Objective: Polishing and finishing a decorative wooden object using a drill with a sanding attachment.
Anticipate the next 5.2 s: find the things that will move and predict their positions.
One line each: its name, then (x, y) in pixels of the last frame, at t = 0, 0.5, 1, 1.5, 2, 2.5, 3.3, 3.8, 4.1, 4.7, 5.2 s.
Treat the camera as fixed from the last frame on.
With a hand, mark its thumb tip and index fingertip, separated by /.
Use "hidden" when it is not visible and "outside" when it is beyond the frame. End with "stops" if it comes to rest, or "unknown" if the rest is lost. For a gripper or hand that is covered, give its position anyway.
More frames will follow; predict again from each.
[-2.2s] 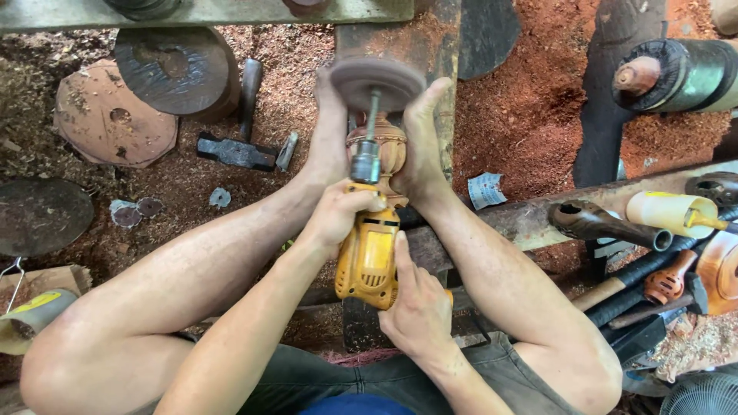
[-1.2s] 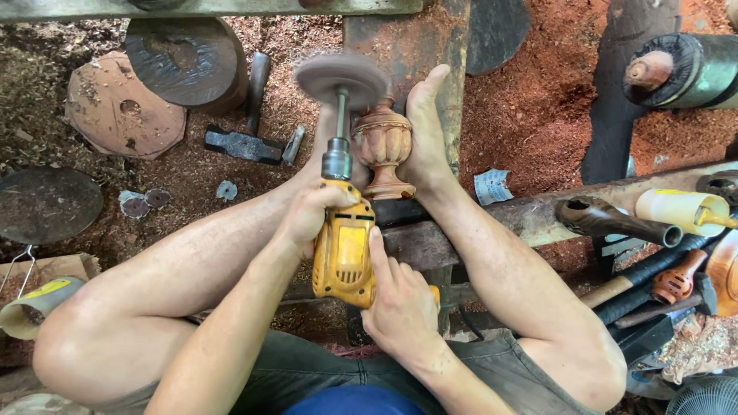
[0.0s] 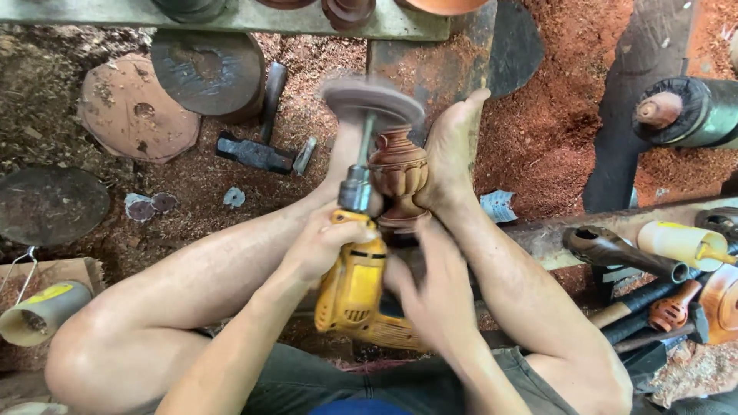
yellow electric drill with sanding disc: (355, 254) (437, 262) (419, 267) (386, 260) (380, 231) (400, 248) (305, 287) (369, 256) (427, 237) (426, 237) (407, 252)
carved wooden urn-shaped ornament: (399, 173) (403, 165) (403, 165) (403, 165) (403, 165) (403, 165) (421, 149) (424, 157) stops
left hand: (368, 233)/(367, 222) (443, 243)/(446, 241) (417, 246)/(423, 239) (395, 244)/(407, 245) (361, 199)/(374, 198) (383, 217)/(396, 212) (305, 273)/(309, 252) (377, 238)/(374, 221) (440, 222)/(433, 206) (439, 219)/(432, 206) (421, 236)/(415, 223)
right hand: (384, 278)/(421, 224) (479, 352)/(473, 287) (472, 353)/(455, 287) (418, 353)/(421, 309) (410, 326)/(420, 281) (444, 337)/(442, 290) (411, 203)/(407, 186) (410, 256)/(433, 208) (436, 313)/(452, 262) (431, 310)/(449, 257) (424, 327)/(430, 273)

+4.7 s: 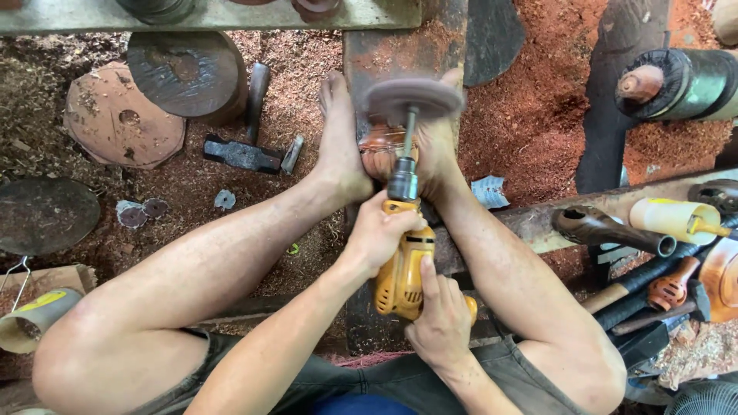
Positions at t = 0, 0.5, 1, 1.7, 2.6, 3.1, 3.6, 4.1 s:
yellow electric drill with sanding disc: (408, 237) (389, 254) (437, 254) (372, 266) (375, 284) (413, 293) (385, 295) (403, 290)
left hand: (419, 219)/(412, 206) (401, 236)/(396, 223) (445, 235)/(437, 226) (376, 251)/(383, 246) (381, 272)/(386, 260) (427, 278)/(420, 267) (386, 290)/(393, 271) (405, 280)/(413, 265)
right hand: (420, 312)/(431, 257) (412, 330)/(411, 274) (452, 338)/(457, 276) (407, 347)/(391, 286) (404, 354)/(392, 306) (424, 366)/(433, 315) (415, 351)/(401, 315) (414, 361)/(416, 308)

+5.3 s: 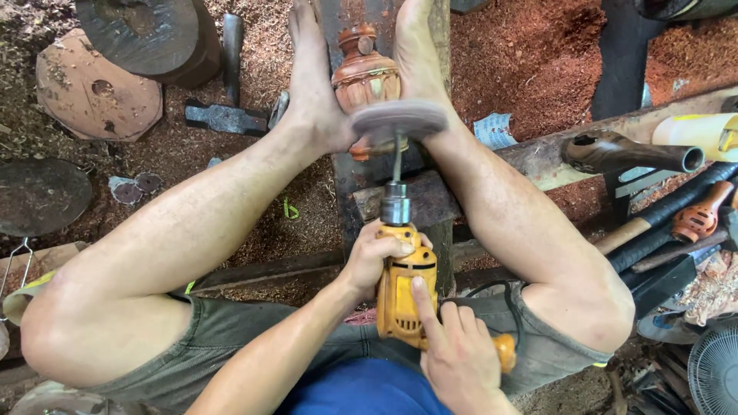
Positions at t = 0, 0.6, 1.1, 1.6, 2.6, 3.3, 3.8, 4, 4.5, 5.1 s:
yellow electric drill with sanding disc: (405, 258) (390, 273) (446, 280) (378, 291) (423, 273) (382, 280) (386, 272) (408, 258) (381, 255) (379, 258)
left hand: (405, 247)/(416, 235) (386, 259)/(406, 253) (448, 256)/(444, 248) (377, 280)/(386, 267) (430, 258)/(428, 246) (384, 270)/(388, 253) (385, 257)/(390, 244) (417, 243)/(412, 232) (382, 242)/(389, 230) (377, 246)/(385, 232)
right hand: (434, 346)/(418, 276) (449, 371)/(413, 286) (470, 346)/(484, 293) (425, 362)/(397, 306) (444, 348)/(447, 289) (421, 349)/(404, 294) (420, 341)/(406, 284) (433, 338)/(436, 275) (418, 328)/(401, 268) (415, 322)/(396, 270)

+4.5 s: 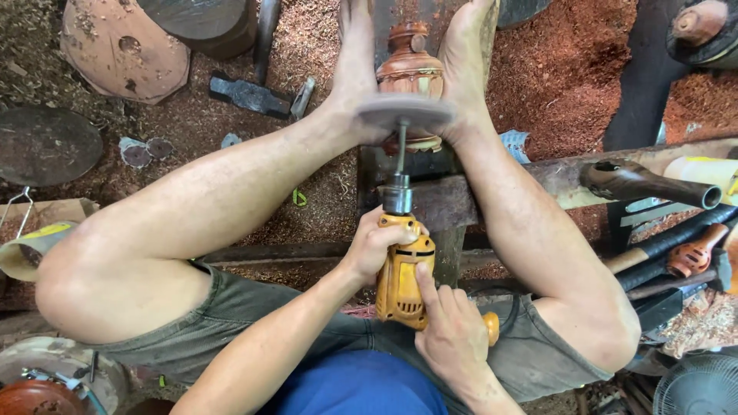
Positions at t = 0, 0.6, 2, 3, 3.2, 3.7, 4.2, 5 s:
yellow electric drill with sanding disc: (405, 249) (400, 252) (443, 214) (393, 149) (422, 155) (395, 160) (308, 191) (353, 171)
left hand: (408, 236)/(415, 226) (401, 240)/(409, 227) (457, 194)/(449, 185) (395, 126)/(403, 123) (430, 130)/(430, 127) (400, 137)/(404, 133) (319, 167)/(314, 149) (355, 149)/(357, 144)
right hand: (430, 324)/(425, 263) (426, 319)/(418, 265) (451, 291)/(471, 231) (422, 234)/(416, 156) (440, 243)/(448, 164) (424, 242)/(418, 167) (407, 155)/(395, 122) (420, 155)/(418, 115)

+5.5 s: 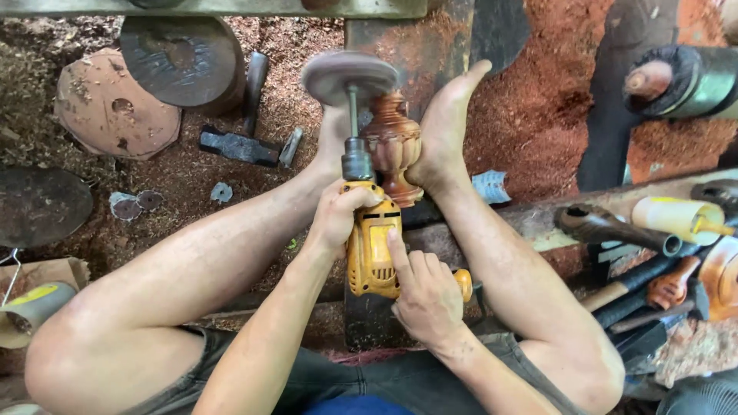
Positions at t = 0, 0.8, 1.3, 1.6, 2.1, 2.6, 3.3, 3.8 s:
yellow electric drill with sanding disc: (371, 216) (366, 218) (398, 232) (409, 239) (373, 224) (392, 254) (437, 257) (378, 264)
left hand: (372, 196)/(378, 189) (366, 199)/(372, 192) (406, 211)/(408, 199) (416, 218)/(416, 205) (374, 205)/(378, 200) (395, 237)/(402, 233) (449, 238)/(440, 227) (381, 252)/(389, 246)
right hand: (402, 292)/(395, 230) (398, 291)/(388, 232) (422, 309)/(422, 249) (429, 317)/(433, 256) (412, 310)/(396, 242) (427, 339)/(417, 273) (440, 339)/(461, 279) (413, 336)/(400, 286)

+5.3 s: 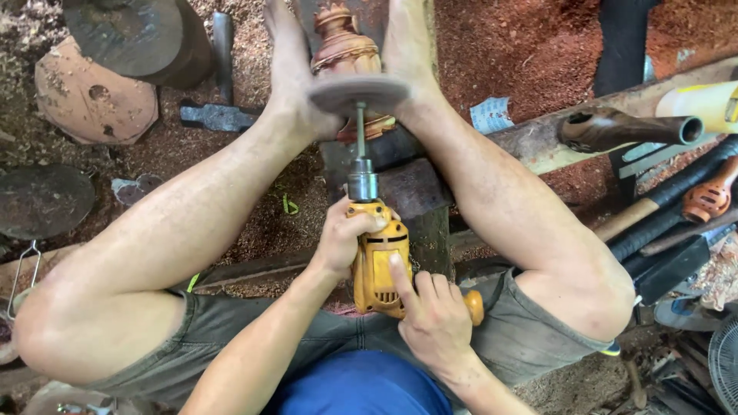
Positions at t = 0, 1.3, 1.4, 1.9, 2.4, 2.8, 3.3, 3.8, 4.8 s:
yellow electric drill with sanding disc: (378, 233) (383, 253) (384, 259) (423, 268) (372, 274) (424, 267) (381, 262) (289, 256) (346, 188)
left hand: (378, 221)/(385, 210) (376, 246)/(391, 233) (375, 250)/(389, 239) (418, 250)/(429, 241) (367, 265)/(379, 252) (423, 251)/(425, 238) (376, 247)/(389, 237) (292, 247)/(292, 219) (351, 164)/(349, 162)
right hand: (411, 306)/(395, 254) (441, 320)/(398, 268) (447, 331)/(398, 272) (472, 364)/(444, 281) (427, 348)/(392, 289) (455, 355)/(446, 285) (435, 337)/(405, 275) (384, 177)/(390, 172) (392, 261)/(376, 199)

